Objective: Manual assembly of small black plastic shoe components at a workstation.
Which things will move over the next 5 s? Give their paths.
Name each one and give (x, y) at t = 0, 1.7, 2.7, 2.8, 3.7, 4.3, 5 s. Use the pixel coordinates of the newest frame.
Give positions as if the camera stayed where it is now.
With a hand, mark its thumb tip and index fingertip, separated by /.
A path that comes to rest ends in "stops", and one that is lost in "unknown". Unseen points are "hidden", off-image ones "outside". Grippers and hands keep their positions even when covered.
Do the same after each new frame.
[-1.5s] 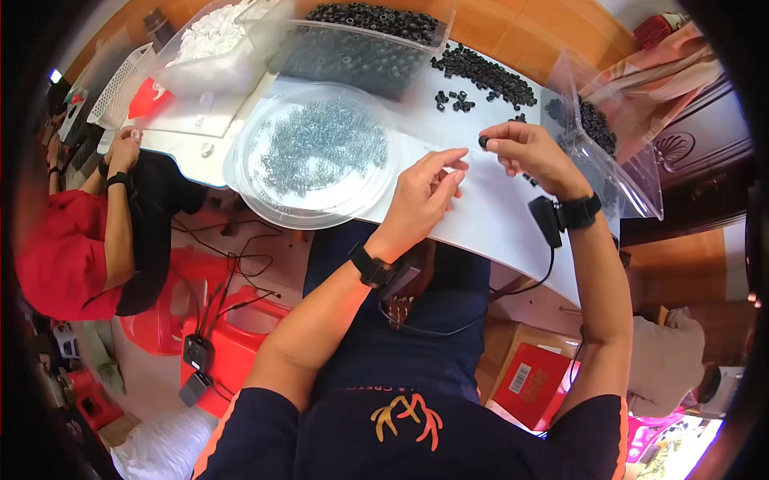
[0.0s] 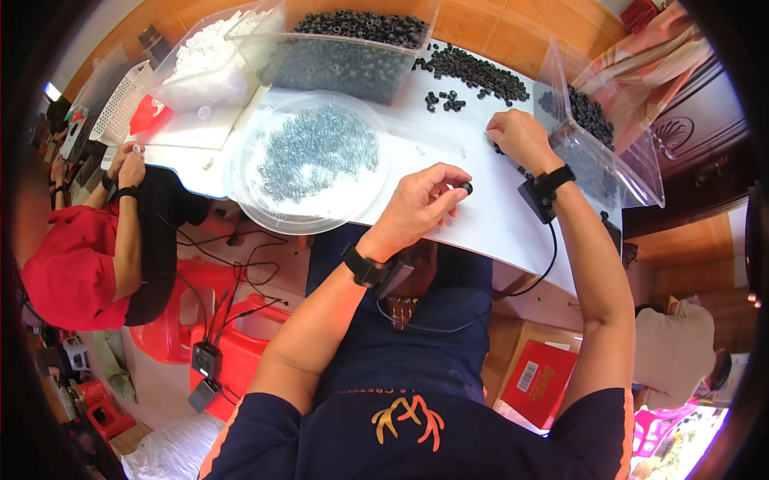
black plastic cylindrical housing: (466, 188) hidden (439, 155) (440, 157) (454, 168) (448, 161) (448, 163)
small black plastic plunger: hidden hidden hidden (468, 102) (465, 149) (458, 160) (457, 161)
left hand: (464, 195)/(468, 182) (451, 174)/(457, 162) (435, 162)/(441, 151) (435, 163)/(442, 151) (450, 176)/(456, 161) (444, 167)/(451, 153) (444, 166)/(451, 155)
right hand: (498, 134)/(495, 134) (460, 162)/(465, 169) (475, 106)/(467, 102) (478, 108)/(473, 103) (468, 154)/(463, 152) (469, 153)/(462, 150) (467, 162)/(461, 157)

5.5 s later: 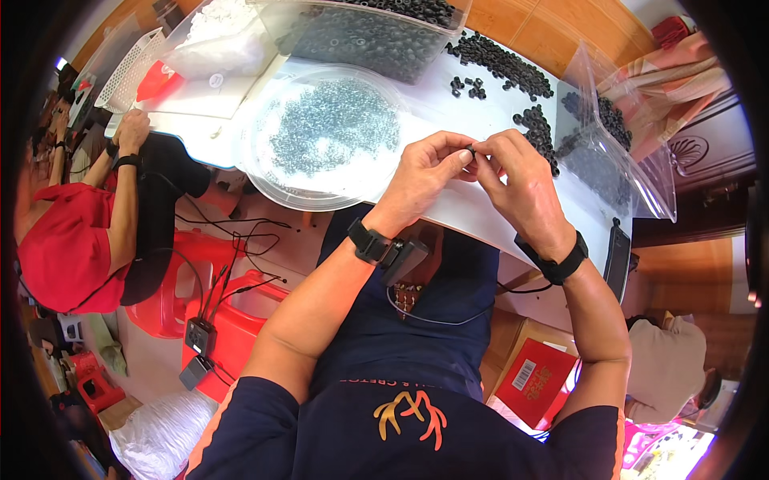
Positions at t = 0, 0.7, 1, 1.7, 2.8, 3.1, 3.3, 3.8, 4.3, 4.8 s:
black plastic cylindrical housing: (470, 152) (476, 152) (476, 155) (493, 167) (522, 182) (515, 168) (511, 167) (512, 175) (526, 187) (515, 185)
small black plastic plunger: (486, 149) (492, 149) (482, 154) (500, 169) (531, 188) (525, 174) (522, 173) (521, 179) (532, 192) (523, 188)
left hand: (471, 156)/(479, 145) (477, 161)/(482, 149) (477, 163)/(482, 151) (490, 176)/(499, 162) (514, 192)/(530, 172) (509, 181)/(521, 159) (506, 178)/(516, 156) (504, 185)/(518, 166) (511, 194)/(528, 178) (505, 194)/(519, 174)
right hand: (482, 160)/(483, 152) (500, 148)/(497, 145) (488, 157)/(487, 150) (510, 168)/(498, 162) (548, 183)/(519, 198) (539, 179)/(522, 181) (533, 179)/(524, 178) (532, 183)/(519, 179) (544, 187)/(517, 192) (535, 187)/(511, 193)

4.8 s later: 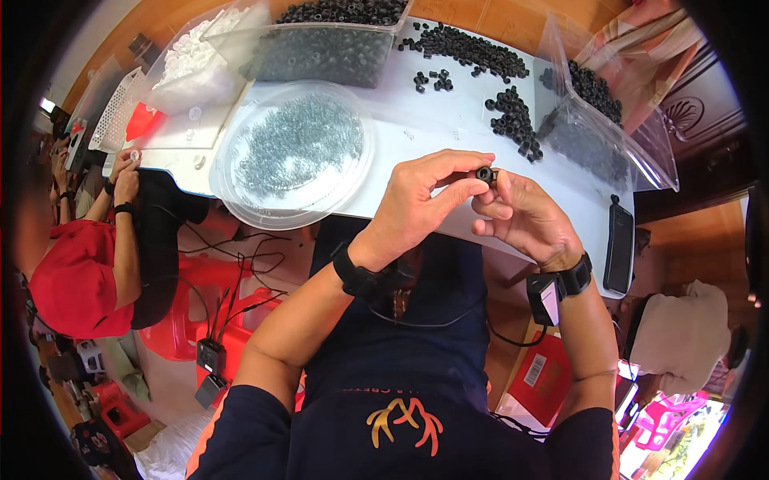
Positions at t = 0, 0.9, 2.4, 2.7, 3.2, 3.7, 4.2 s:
black plastic cylindrical housing: (484, 175) (472, 179) (495, 197) (500, 200) (495, 184) (487, 182) (485, 193)
small black plastic plunger: (494, 176) (482, 183) hidden hidden hidden hidden (499, 195)
left hand: (475, 186)/(487, 162) (461, 190)/(477, 170) (489, 213)/(497, 191) (490, 215)/(500, 194) (490, 199)/(496, 180) (482, 193)/(490, 173) (475, 207)/(488, 185)
right hand: (506, 174)/(481, 184) (495, 177)/(476, 192) (508, 194)/(515, 220) (520, 183)/(515, 230) (511, 168)/(503, 212) (502, 166)/(496, 210) (524, 175)/(503, 231)

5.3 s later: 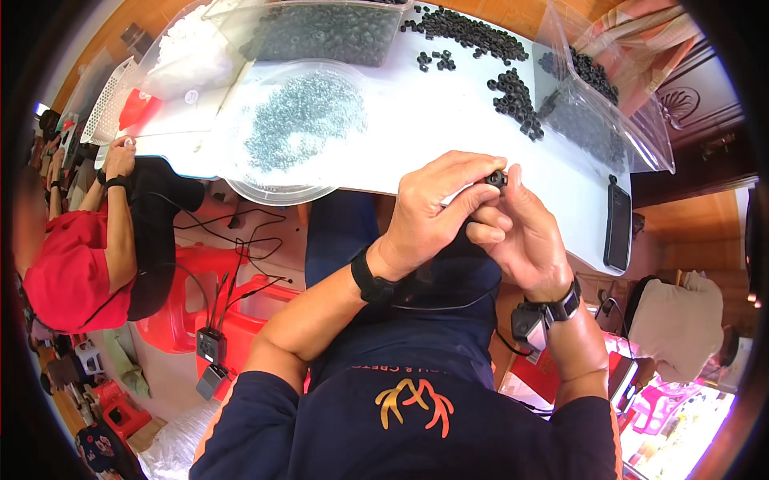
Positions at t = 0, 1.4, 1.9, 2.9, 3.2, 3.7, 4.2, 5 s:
black plastic cylindrical housing: (496, 180) (463, 151) (448, 169) (452, 173) hidden hidden hidden hidden
left hand: (485, 189)/(499, 165) (462, 161)/(468, 147) (436, 174)/(446, 161) (446, 178)/(454, 166) (454, 179)/(467, 170) (454, 183)/(465, 173) (443, 190)/(459, 178) (443, 195)/(456, 182)
right hand: (522, 168)/(494, 178) (480, 152)/(470, 164) (455, 176)/(455, 170) (461, 183)/(469, 174) (466, 185)/(477, 173) (471, 185)/(482, 175) (475, 182)/(478, 177) (473, 187)/(479, 188)

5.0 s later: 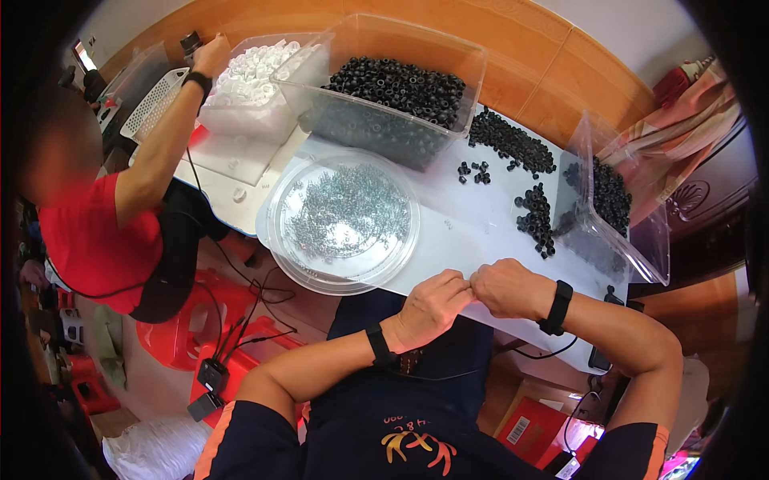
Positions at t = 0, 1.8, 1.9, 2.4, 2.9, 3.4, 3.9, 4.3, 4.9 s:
black plastic cylindrical housing: hidden hidden hidden hidden (518, 193) (472, 247) (468, 260) (470, 270) (469, 263)
left hand: (458, 300)/(472, 293) (478, 273)/(485, 263) (472, 269)/(480, 259) (462, 261)/(468, 248) (462, 261)/(469, 247) (464, 254)/(467, 241) (465, 265)/(470, 249) (468, 283)/(477, 269) (467, 272)/(473, 258)
right hand: (484, 294)/(489, 295) (582, 240)/(572, 242) (605, 223)/(594, 224) (539, 207)/(538, 204) (523, 198)/(526, 193) (476, 259)/(481, 245) (493, 249)/(496, 239) (510, 220)/(507, 215) (500, 228)/(502, 221)

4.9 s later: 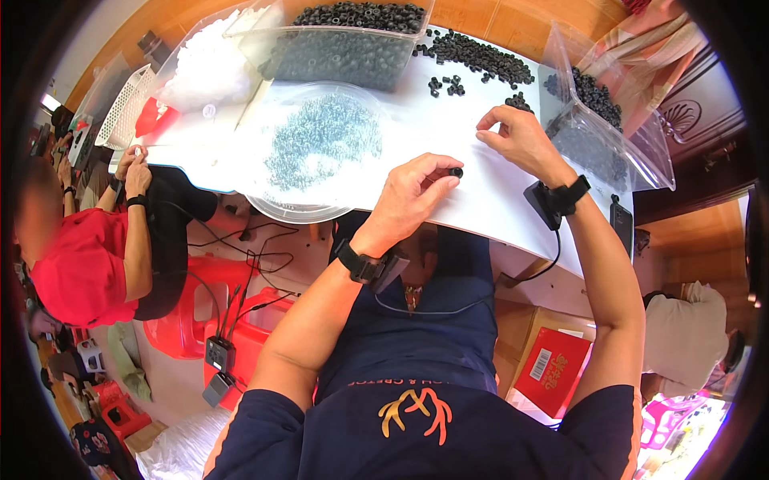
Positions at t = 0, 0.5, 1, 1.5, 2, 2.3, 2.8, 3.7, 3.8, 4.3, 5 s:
black plastic cylindrical housing: (455, 173) (454, 169) (457, 170) (449, 160) (455, 163) (450, 161) (480, 172) (486, 177) stops
small black plastic plunger: hidden hidden hidden hidden (443, 94) (466, 125) (493, 167) (503, 170) (500, 171) (496, 177) (495, 180)
left hand: (455, 183)/(459, 167) (452, 178)/(454, 164) (453, 179)/(458, 163) (443, 167)/(448, 153) (450, 170)/(454, 157) (444, 166)/(449, 153) (475, 177)/(481, 162) (480, 180)/(489, 169) (482, 182)/(492, 169) stops
right hand: (484, 136)/(485, 130) (474, 178)/(477, 173) (474, 165)/(481, 166) (470, 87)/(464, 85) (448, 96)/(449, 90) (468, 130)/(471, 126) (503, 168)/(493, 163) (514, 172)/(506, 164) (512, 174)/(504, 166) (506, 180)/(503, 172) (509, 183)/(505, 176)

